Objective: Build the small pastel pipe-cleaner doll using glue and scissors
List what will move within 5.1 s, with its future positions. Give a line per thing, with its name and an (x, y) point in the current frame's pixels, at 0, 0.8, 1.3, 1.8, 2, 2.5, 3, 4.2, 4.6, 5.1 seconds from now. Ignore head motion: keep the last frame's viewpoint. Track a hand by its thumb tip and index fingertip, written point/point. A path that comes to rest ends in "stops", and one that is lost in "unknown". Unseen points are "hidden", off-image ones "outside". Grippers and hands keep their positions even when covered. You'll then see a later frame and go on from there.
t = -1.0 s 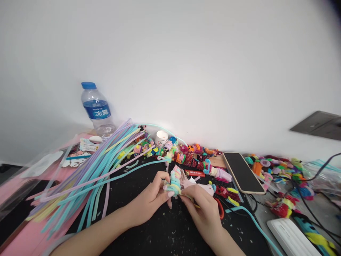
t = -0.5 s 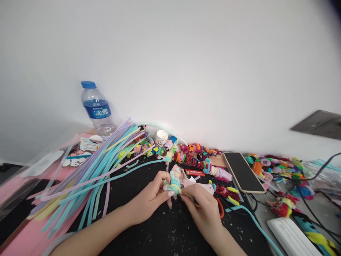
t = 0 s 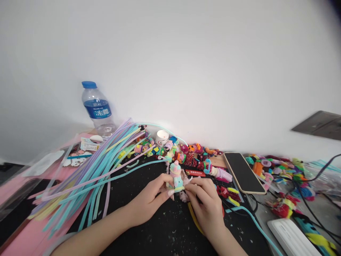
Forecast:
pastel pipe-cleaner doll with pale yellow strand: (177, 178) (180, 180) (180, 181) (172, 180) (173, 180) (172, 181) (170, 184) (161, 167) stops
pale pink hot glue gun: (188, 183) (188, 183) (188, 183) (188, 183) (188, 183) (188, 183) (188, 183) (186, 187) (190, 181) (204, 188)
left hand: (171, 191)/(176, 189) (170, 183)/(173, 179) (172, 187)/(171, 181) (171, 184)/(168, 178) (171, 185)/(172, 171) (172, 193)/(179, 177) (175, 196)/(175, 171) (164, 171)/(158, 155) (166, 175)/(161, 162) (165, 177)/(160, 164)
right hand: (190, 189)/(185, 189) (191, 190)/(185, 190) (192, 190)/(185, 190) (190, 192)/(182, 188) (193, 191)/(186, 193) (191, 192)/(185, 194) (189, 195)/(183, 195) (196, 193)/(189, 178) (197, 190)/(192, 175) (199, 193)/(199, 197)

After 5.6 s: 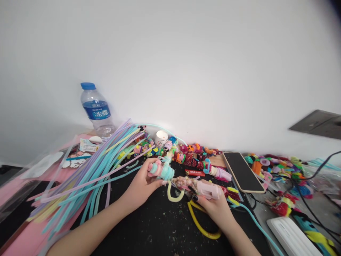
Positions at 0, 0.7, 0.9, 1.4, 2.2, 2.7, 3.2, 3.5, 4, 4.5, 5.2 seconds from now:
pastel pipe-cleaner doll with pale yellow strand: (163, 170) (164, 171) (164, 171) (162, 170) (169, 182) (171, 186) (174, 192) (174, 194) (174, 193) (172, 193) (168, 188)
pale pink hot glue gun: (201, 188) (202, 186) (202, 185) (200, 183) (186, 188) stops
left hand: (167, 179)/(161, 164) (167, 180)/(162, 166) (167, 181)/(162, 166) (166, 178)/(161, 164) (169, 191)/(170, 173) (169, 195)/(173, 176) (171, 203)/(177, 185) (177, 213)/(176, 188) (175, 198)/(174, 193) (177, 208)/(171, 196) (170, 197)/(166, 189)
right hand: (194, 194)/(197, 196) (197, 191)/(197, 194) (197, 190)/(195, 190) (198, 188)/(195, 182) (178, 208)/(185, 208) (190, 197)/(189, 202) (192, 193)/(191, 199) (191, 194)/(190, 201) (189, 194)/(190, 201) (186, 196)/(188, 202) (186, 206)/(179, 206)

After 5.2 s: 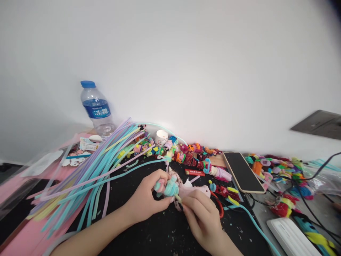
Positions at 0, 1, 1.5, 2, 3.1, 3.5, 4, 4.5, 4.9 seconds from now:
pastel pipe-cleaner doll with pale yellow strand: (168, 188) (158, 170) (160, 173) (163, 180) (163, 182) (164, 182) (163, 182) (161, 176) (168, 189)
pale pink hot glue gun: (186, 188) (187, 182) (205, 176) (204, 187) (204, 188) (204, 188) (204, 184) (182, 197) (185, 190)
left hand: (170, 196)/(166, 189) (160, 176)/(155, 169) (161, 180)/(159, 173) (165, 188)/(161, 181) (165, 190)/(161, 183) (166, 191)/(161, 183) (165, 190)/(160, 184) (163, 184)/(159, 177) (167, 198)/(166, 190)
right hand: (186, 206)/(179, 206) (196, 192)/(189, 174) (202, 185)/(202, 174) (200, 194)/(201, 182) (198, 195)/(196, 183) (199, 193)/(197, 182) (199, 190)/(196, 185) (191, 206)/(184, 181) (185, 205)/(186, 211)

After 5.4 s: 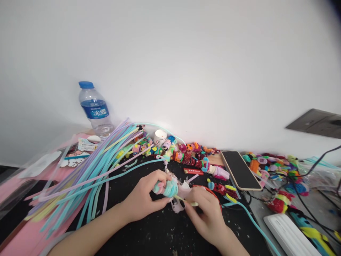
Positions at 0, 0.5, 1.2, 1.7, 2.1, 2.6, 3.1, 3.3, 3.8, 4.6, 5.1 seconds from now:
pastel pipe-cleaner doll with pale yellow strand: (167, 188) (170, 195) (172, 194) (174, 195) (173, 193) (175, 194) (174, 193) (171, 194) (168, 191) (158, 173) (156, 170)
left hand: (167, 197)/(166, 189) (170, 203)/(168, 196) (174, 202)/(173, 193) (173, 199)/(172, 195) (174, 203)/(176, 182) (175, 200)/(175, 191) (177, 206)/(177, 186) (177, 211)/(175, 189) (172, 203)/(172, 187) (161, 179)/(161, 168) (160, 174)/(157, 165)
right hand: (186, 202)/(190, 213) (188, 193)/(192, 207) (188, 191)/(192, 205) (188, 191)/(192, 205) (189, 191)/(191, 204) (190, 190)/(193, 205) (188, 192)/(192, 205) (187, 194)/(190, 207) (186, 201)/(185, 212) (191, 204)/(181, 181) (193, 197)/(184, 179)

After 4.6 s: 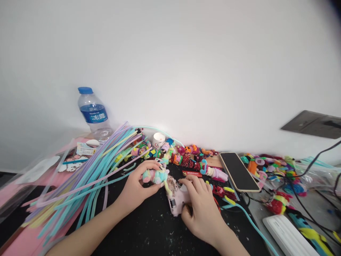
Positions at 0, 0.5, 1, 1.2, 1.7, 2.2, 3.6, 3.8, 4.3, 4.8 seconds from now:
pastel pipe-cleaner doll with pale yellow strand: (156, 176) (154, 173) (156, 177) (157, 178) (157, 178) (158, 180) (154, 174) (160, 184) (164, 196) (168, 205)
pale pink hot glue gun: (178, 196) (180, 190) (196, 190) (194, 192) (195, 190) (197, 190) (181, 190) (183, 186) stops
left hand: (159, 182)/(159, 171) (158, 177)/(156, 168) (157, 183)/(159, 170) (156, 185)/(160, 173) (156, 186)/(161, 174) (157, 187)/(162, 174) (158, 179)/(156, 168) (161, 191)/(165, 178) (164, 202)/(172, 190) (166, 206)/(178, 202)
right hand: (190, 207)/(180, 184) (192, 200)/(182, 181) (190, 197)/(194, 200) (188, 198)/(196, 202) (189, 198)/(197, 202) (190, 197)/(194, 198) (193, 199)/(186, 177) (177, 211)/(180, 197) (187, 199)/(186, 210) (187, 197)/(193, 213)

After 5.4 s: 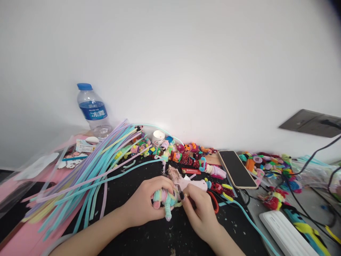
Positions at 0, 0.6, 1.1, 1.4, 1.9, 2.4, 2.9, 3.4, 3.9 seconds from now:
pastel pipe-cleaner doll with pale yellow strand: (165, 200) (163, 194) (163, 193) (162, 192) (163, 193) (165, 193) (166, 187) stops
left hand: (169, 209)/(175, 198) (164, 203)/(170, 190) (164, 203)/(171, 190) (163, 200)/(170, 188) (165, 201)/(172, 190) (166, 198)/(170, 189) (167, 192)/(169, 184) (167, 190)/(167, 177) (165, 192)/(170, 181)
right hand: (184, 196)/(186, 206) (183, 200)/(182, 205) (183, 198)/(180, 203) (185, 199)/(178, 201) (184, 199)/(180, 204) (184, 198)/(181, 204) (185, 194)/(180, 197) (184, 192)/(180, 196) (183, 193)/(178, 191)

